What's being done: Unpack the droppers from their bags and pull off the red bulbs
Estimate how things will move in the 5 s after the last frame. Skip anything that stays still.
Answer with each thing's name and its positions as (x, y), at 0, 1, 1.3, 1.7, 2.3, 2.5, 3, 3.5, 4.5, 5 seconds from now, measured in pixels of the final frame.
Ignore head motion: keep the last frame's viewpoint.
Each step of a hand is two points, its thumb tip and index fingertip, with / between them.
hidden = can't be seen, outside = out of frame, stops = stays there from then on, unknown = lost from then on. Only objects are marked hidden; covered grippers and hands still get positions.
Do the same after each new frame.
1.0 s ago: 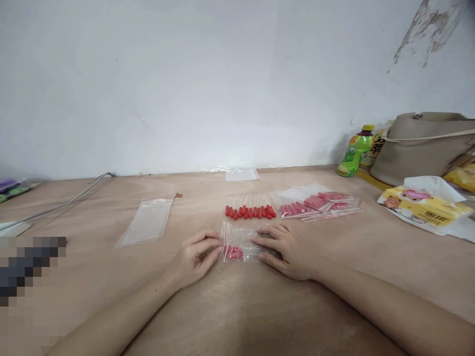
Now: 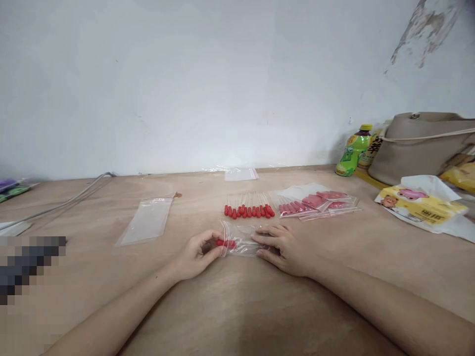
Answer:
clear zip bag: (243, 240) (238, 242) (238, 242) (238, 242) (238, 242) (238, 242) (238, 242) (238, 242) (240, 246) (232, 246)
bunch of red-bulb droppers: (230, 244) (166, 197) (214, 206) (217, 206) (222, 207) (222, 208) stops
left hand: (224, 248)/(225, 244) (165, 201)/(161, 195) (212, 214)/(218, 209) (217, 211)/(218, 207) (224, 211)/(221, 208) (225, 213)/(224, 204) (222, 214)/(224, 209) (220, 215)/(223, 208) (223, 251)/(231, 234) (219, 243)/(218, 230)
right hand: (260, 254)/(250, 238) (264, 259)/(248, 240) (263, 258)/(248, 240) (262, 259)/(248, 241) (262, 259)/(249, 241) (262, 258)/(249, 241) (262, 259)/(249, 241) (262, 258)/(249, 241) (264, 250)/(253, 233) (308, 207)/(307, 203)

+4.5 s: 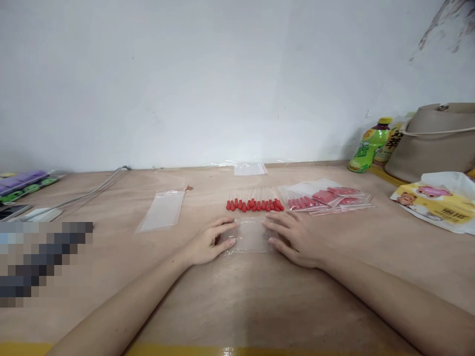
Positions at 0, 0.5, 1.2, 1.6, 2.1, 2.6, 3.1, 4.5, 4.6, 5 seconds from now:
clear zip bag: (249, 236) (242, 236) (169, 204) stops
clear zip bag: (321, 194) (317, 192) (307, 178) (240, 234) (240, 237) (240, 245) (240, 244) (240, 243) (239, 243) (235, 254)
left hand: (233, 241)/(240, 225) (229, 233)/(228, 221) (166, 208)/(159, 207) (230, 234)/(236, 222) (237, 253)/(247, 237) (255, 230)/(266, 231) (257, 233)/(263, 235) (257, 236)/(252, 241) (255, 231)/(253, 238) (243, 220)/(245, 222)
right hand: (272, 241)/(262, 224) (317, 201)/(316, 198) (323, 185)/(319, 184) (256, 239)/(250, 239) (272, 240)/(262, 229) (268, 236)/(269, 241) (265, 239)/(265, 243) (265, 237)/(263, 244) (266, 237)/(263, 243) (271, 231)/(264, 221)

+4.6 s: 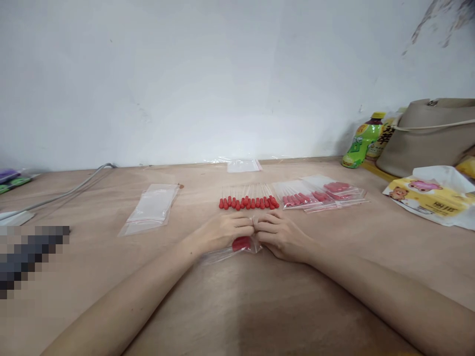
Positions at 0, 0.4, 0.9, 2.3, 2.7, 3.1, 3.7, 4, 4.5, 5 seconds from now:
clear zip bag: (232, 244) (228, 256) (244, 248) (245, 236) (247, 235) (247, 234) (242, 232) (242, 231) (242, 231) (244, 234)
bunch of red-bulb droppers: hidden hidden (236, 236) (239, 232) (239, 233) (237, 230) (175, 181) (208, 197) (216, 200) (214, 202)
bunch of red-bulb droppers: hidden hidden (231, 250) (237, 247) (238, 247) (238, 245) (238, 241) stops
left hand: (249, 231)/(248, 238) (237, 220)/(239, 222) (226, 234)/(228, 234) (237, 235)/(237, 230) (232, 234)/(232, 235) (231, 232)/(234, 228) (175, 186)/(170, 181) (204, 207)/(212, 201) (212, 211)/(222, 201) (219, 236)/(225, 233)
right hand: (261, 237)/(257, 243) (266, 231)/(258, 220) (261, 249)/(260, 232) (264, 242)/(259, 228) stops

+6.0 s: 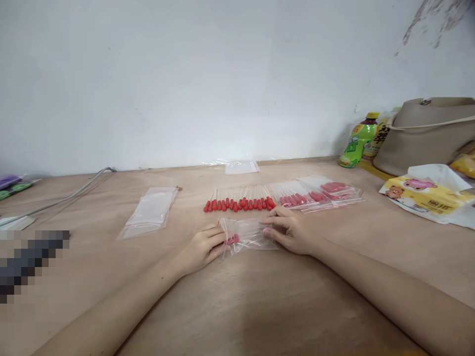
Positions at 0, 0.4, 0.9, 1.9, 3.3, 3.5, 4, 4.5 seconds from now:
clear zip bag: (246, 236) (246, 233) (242, 229) (241, 233) hidden (156, 205) (151, 209) (151, 209)
clear zip bag: (290, 195) (290, 195) (290, 195) (290, 195) (292, 193) (297, 192) (245, 227) (242, 240)
bunch of red-bulb droppers: (235, 239) (226, 235) (177, 192) (222, 203) stops
left hand: (228, 247)/(238, 239) (220, 241)/(227, 235) (177, 198)/(173, 193) (213, 221)/(221, 207) unknown
right hand: (266, 233)/(257, 224) (265, 245)/(261, 239) (265, 241)/(253, 227) (264, 244)/(252, 232) (294, 203)/(288, 200) (305, 188)/(297, 182) (266, 210)/(263, 213) (268, 230)/(262, 229)

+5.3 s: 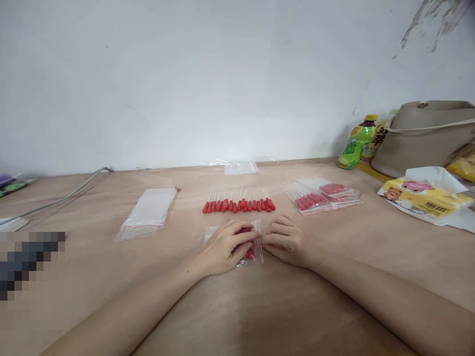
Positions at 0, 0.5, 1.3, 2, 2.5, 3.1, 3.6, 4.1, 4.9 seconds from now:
clear zip bag: (239, 244) (238, 244) (237, 245) (237, 242) (236, 240) (240, 243) (239, 243) (238, 235) (238, 235)
bunch of red-bulb droppers: hidden hidden hidden (241, 232) (239, 231) (248, 233) (255, 229) (290, 183) (279, 204)
left hand: (249, 244)/(262, 236) (247, 242)/(261, 240) (243, 241)/(250, 242) (232, 253)/(236, 227) (230, 246)/(232, 225) (233, 249)/(235, 230) (232, 247)/(234, 229) (229, 241)/(229, 224) (230, 241)/(231, 225)
right hand: (263, 242)/(263, 245) (261, 246)/(258, 249) (261, 243)/(258, 249) (254, 233)/(252, 237) (248, 245)/(246, 230) (254, 241)/(253, 238) (258, 232)/(257, 229) (296, 185)/(296, 181) (280, 208)/(274, 203)

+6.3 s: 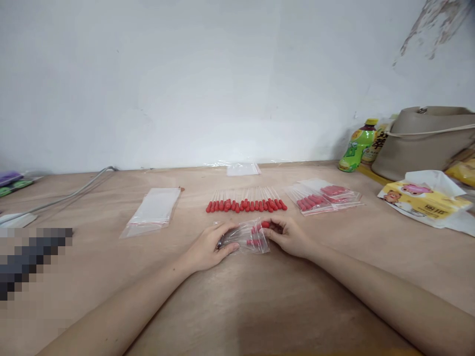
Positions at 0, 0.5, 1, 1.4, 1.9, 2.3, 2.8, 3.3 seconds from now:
bunch of red-bulb droppers: (259, 227) (267, 221) (293, 186) (243, 188) (238, 200) stops
red-bulb dropper: (250, 243) (250, 242) (251, 243) (251, 243) (251, 243) (251, 243) (258, 236) (281, 181)
left hand: (238, 244)/(241, 227) (238, 245)/(239, 227) (239, 252)/(240, 225) (240, 254)/(242, 227) (240, 254)/(243, 228) (240, 254)/(243, 226) (239, 254)/(242, 226) (240, 257)/(248, 234)
right hand: (261, 231)/(258, 232) (274, 215)/(268, 213) (299, 178)/(293, 178) (243, 191)/(238, 189) (239, 202)/(239, 199) (270, 226)/(272, 229) (264, 236)/(265, 235) (284, 183)/(287, 182)

